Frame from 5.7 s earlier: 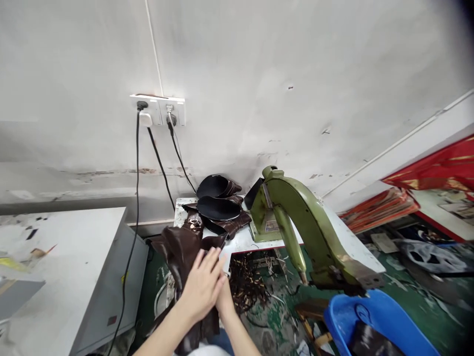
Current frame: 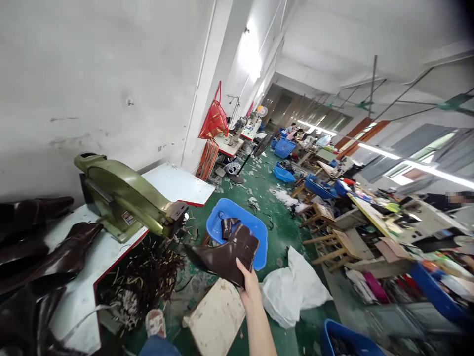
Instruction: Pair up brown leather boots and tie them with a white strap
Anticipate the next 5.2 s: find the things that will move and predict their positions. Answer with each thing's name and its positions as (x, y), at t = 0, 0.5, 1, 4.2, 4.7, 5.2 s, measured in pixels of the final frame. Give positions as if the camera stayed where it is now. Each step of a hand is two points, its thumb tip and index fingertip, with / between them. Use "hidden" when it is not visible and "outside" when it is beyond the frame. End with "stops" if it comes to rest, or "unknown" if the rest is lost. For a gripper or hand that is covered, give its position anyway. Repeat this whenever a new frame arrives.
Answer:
brown leather boot upper: (67, 255) (67, 255) (53, 250) hidden hidden hidden
brown leather boot upper: (31, 215) (31, 215) (31, 215) (31, 215) (31, 215) (14, 232)
right hand: (239, 255)/(239, 252) (166, 256)/(166, 265) (59, 233)/(68, 233) unknown

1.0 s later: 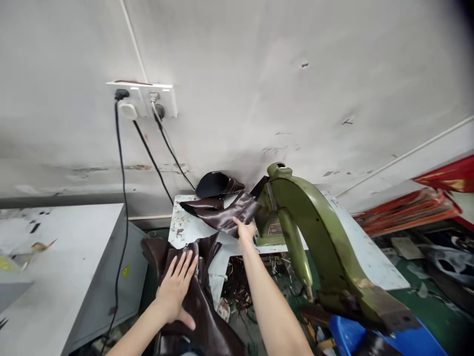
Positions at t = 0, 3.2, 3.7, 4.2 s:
stack of brown leather boot uppers: (185, 292) (188, 284) (184, 272) (181, 262)
left hand: (194, 330)/(195, 260) (191, 312)/(198, 262) unknown

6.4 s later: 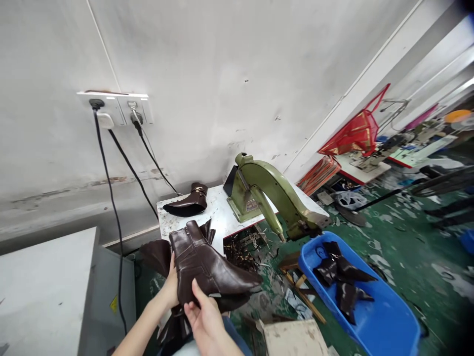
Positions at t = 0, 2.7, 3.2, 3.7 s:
stack of brown leather boot uppers: (178, 282) (174, 280) (182, 279) (206, 259)
brown leather boot upper: (189, 203) (204, 273) (188, 282) (187, 282)
left hand: (192, 269)/(191, 260) (204, 248)/(206, 249) (183, 233)/(183, 234) (221, 263)/(201, 236)
right hand: (196, 278)/(195, 289) (208, 270)/(210, 259) (201, 276)/(204, 270) (228, 264)/(230, 253)

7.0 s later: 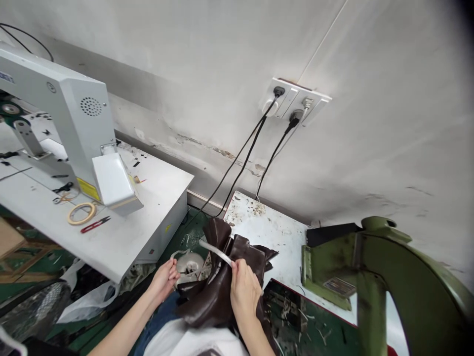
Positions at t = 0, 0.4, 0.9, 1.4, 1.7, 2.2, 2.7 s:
white strap: (216, 251) (266, 270) (232, 268) (231, 277) (240, 293) (244, 287) (246, 286)
left hand: (179, 246)/(182, 257) (287, 290)/(275, 292) (250, 241)/(248, 231) (245, 261)/(233, 269) (250, 272)/(243, 274) (247, 265)/(244, 268) (243, 282)/(236, 277)
right hand: (234, 263)/(234, 272) (228, 264)/(231, 257) (233, 270)/(233, 273) (246, 275)/(242, 274) (246, 274)/(243, 274) (247, 275)/(245, 275) (252, 270)/(246, 272)

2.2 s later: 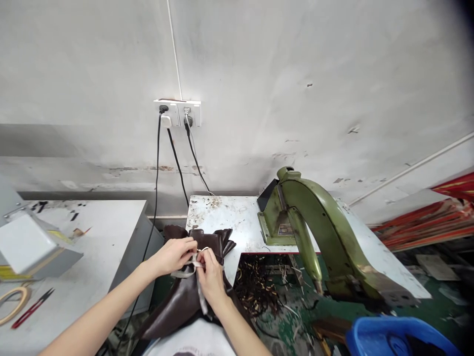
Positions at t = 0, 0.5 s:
left hand: (194, 253)/(193, 256) (196, 269)/(192, 268)

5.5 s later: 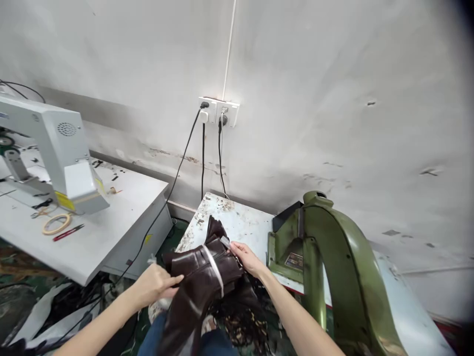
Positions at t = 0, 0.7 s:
stack of brown leather boot uppers: (201, 282) (211, 277)
white strap: (213, 267) (223, 255)

